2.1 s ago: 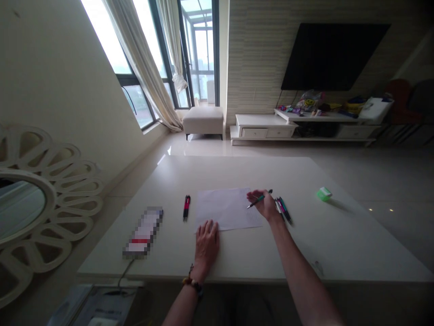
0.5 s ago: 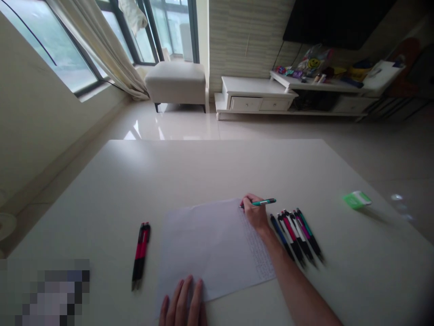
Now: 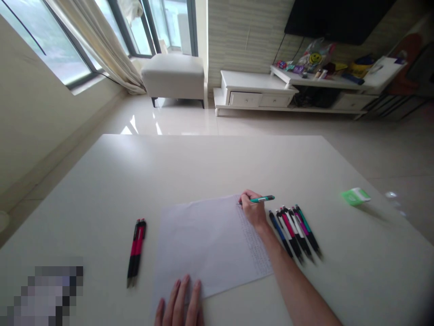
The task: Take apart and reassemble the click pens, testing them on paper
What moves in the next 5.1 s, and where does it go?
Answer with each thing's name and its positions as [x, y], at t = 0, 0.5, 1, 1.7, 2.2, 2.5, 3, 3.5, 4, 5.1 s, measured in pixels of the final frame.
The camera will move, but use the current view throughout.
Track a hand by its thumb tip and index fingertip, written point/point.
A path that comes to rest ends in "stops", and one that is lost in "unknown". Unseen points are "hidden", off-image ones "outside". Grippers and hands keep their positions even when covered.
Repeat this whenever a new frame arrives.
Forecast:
teal click pen: [258, 200] [254, 198] [258, 197] [275, 228] [276, 236] [279, 242] stops
red click pen (barrel): [139, 252] [139, 252] [139, 252] [139, 252] [140, 249] [146, 253] [169, 268] outside [227, 318] [221, 322]
black pen grip section: [134, 270] [134, 270] [134, 270] [134, 270] hidden hidden hidden [243, 292] [233, 272] [226, 271]
right hand: [245, 197]/[241, 203] [244, 197]/[240, 203] [245, 196]/[241, 201] [279, 243]/[275, 218] [295, 271]/[287, 252] [301, 302]/[289, 284] outside/[271, 318] outside outside outside

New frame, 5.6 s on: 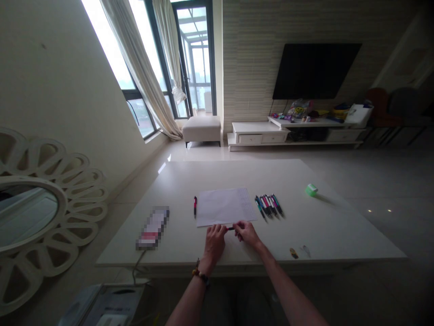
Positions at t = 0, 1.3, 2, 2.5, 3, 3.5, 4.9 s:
black pen grip section: [233, 228] [232, 224] [231, 225] [230, 225] [229, 225] [230, 225] [243, 227]
right hand: [233, 224]/[234, 228] [234, 222]/[236, 221] [234, 224]/[235, 222] [233, 222]/[235, 221] [234, 222]/[234, 220] [234, 220]/[235, 217] [236, 226]/[234, 228]

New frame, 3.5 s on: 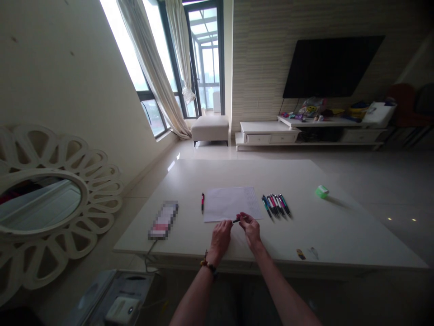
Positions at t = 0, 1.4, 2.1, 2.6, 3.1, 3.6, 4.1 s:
red click pen (barrel): [231, 223] [229, 223] [229, 222] [231, 224] [233, 238] [231, 221] [232, 226]
black pen grip section: [236, 221] [249, 224] [252, 227] stops
thin ink refill: hidden [234, 219] [234, 218] [235, 221] [257, 215] [256, 230] [256, 230]
left hand: [231, 227]/[232, 227] [229, 225]/[231, 228] [229, 226]/[231, 228] [231, 228]/[233, 230] [235, 233]/[237, 236] [235, 217]/[235, 220] [207, 219]/[207, 223]
right hand: [240, 216]/[241, 214] [242, 222]/[240, 224] [249, 222]/[249, 226] [242, 231]/[238, 229] [257, 217]/[252, 218] [266, 223]/[264, 225] [281, 223]/[278, 226]

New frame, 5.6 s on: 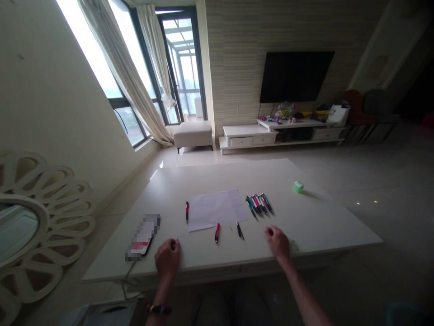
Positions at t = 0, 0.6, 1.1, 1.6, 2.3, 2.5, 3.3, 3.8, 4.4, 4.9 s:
thin ink refill: [241, 233] [241, 233] [241, 233] [241, 230] [237, 216] [232, 220] [229, 221] [225, 227] [218, 223] [220, 224]
left hand: [177, 241]/[176, 246] [191, 255]/[190, 258] [218, 233]/[214, 234] [220, 231]/[219, 233] [219, 237]/[222, 233] [219, 237]/[223, 233] [221, 236]/[224, 233] [221, 236]/[224, 233] [217, 233]/[217, 227] [218, 233]/[220, 230]
right hand: [268, 228]/[268, 234] [267, 230]/[268, 236] [250, 234]/[251, 237] [243, 238]/[244, 238] [232, 221]/[231, 224] [227, 226]/[226, 228] [228, 224]/[228, 229] [225, 229]/[224, 232] [232, 232]/[232, 228] [231, 224]/[232, 227]

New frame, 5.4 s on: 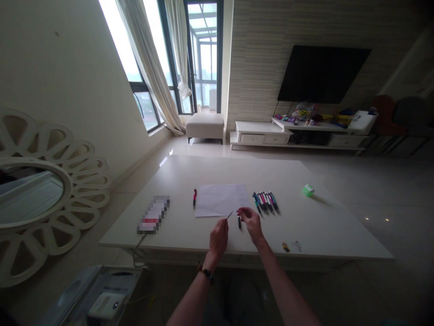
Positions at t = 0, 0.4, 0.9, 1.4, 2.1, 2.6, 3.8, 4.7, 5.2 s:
black pen grip section: [239, 223] [239, 223] [239, 223] [239, 223] [241, 210] [238, 211] [234, 220] stops
small pen spring: [237, 212] [235, 210] [234, 212] [230, 218] hidden hidden hidden hidden hidden
right hand: [240, 211]/[239, 210] [236, 211]/[235, 209] [235, 212]/[234, 210] [231, 220]/[231, 218] [245, 207]/[242, 210] [240, 207]/[239, 211] [236, 216]/[240, 227] [237, 215]/[235, 215] [236, 216]/[236, 218]

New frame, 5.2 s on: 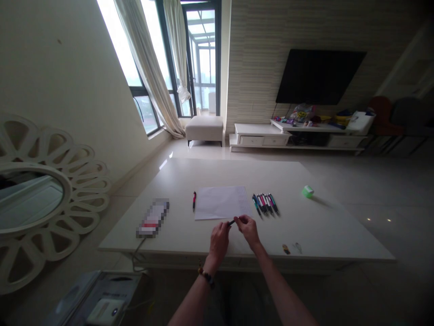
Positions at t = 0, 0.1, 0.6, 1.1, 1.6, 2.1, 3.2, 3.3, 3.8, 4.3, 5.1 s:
red click pen (barrel): [229, 225] [229, 225] [229, 225] [229, 225] [229, 225] [227, 225] [257, 191] [250, 186] stops
black pen grip section: [233, 222] [233, 222] [233, 222] [232, 222] [232, 222] [218, 214] [250, 198] [243, 191] stops
left hand: [229, 228]/[231, 225] [229, 228]/[230, 225] [229, 228]/[230, 225] [229, 228]/[230, 225] [228, 228]/[230, 226] [224, 217]/[226, 217] [212, 230]/[217, 222] stops
right hand: [236, 218]/[236, 220] [236, 218]/[234, 219] [235, 220]/[234, 219] [234, 220]/[232, 218] [234, 218]/[232, 220] [233, 238]/[234, 228] [256, 180]/[254, 189] [252, 178]/[246, 185] [238, 187]/[237, 191] [241, 190]/[239, 193] [242, 188]/[240, 189]

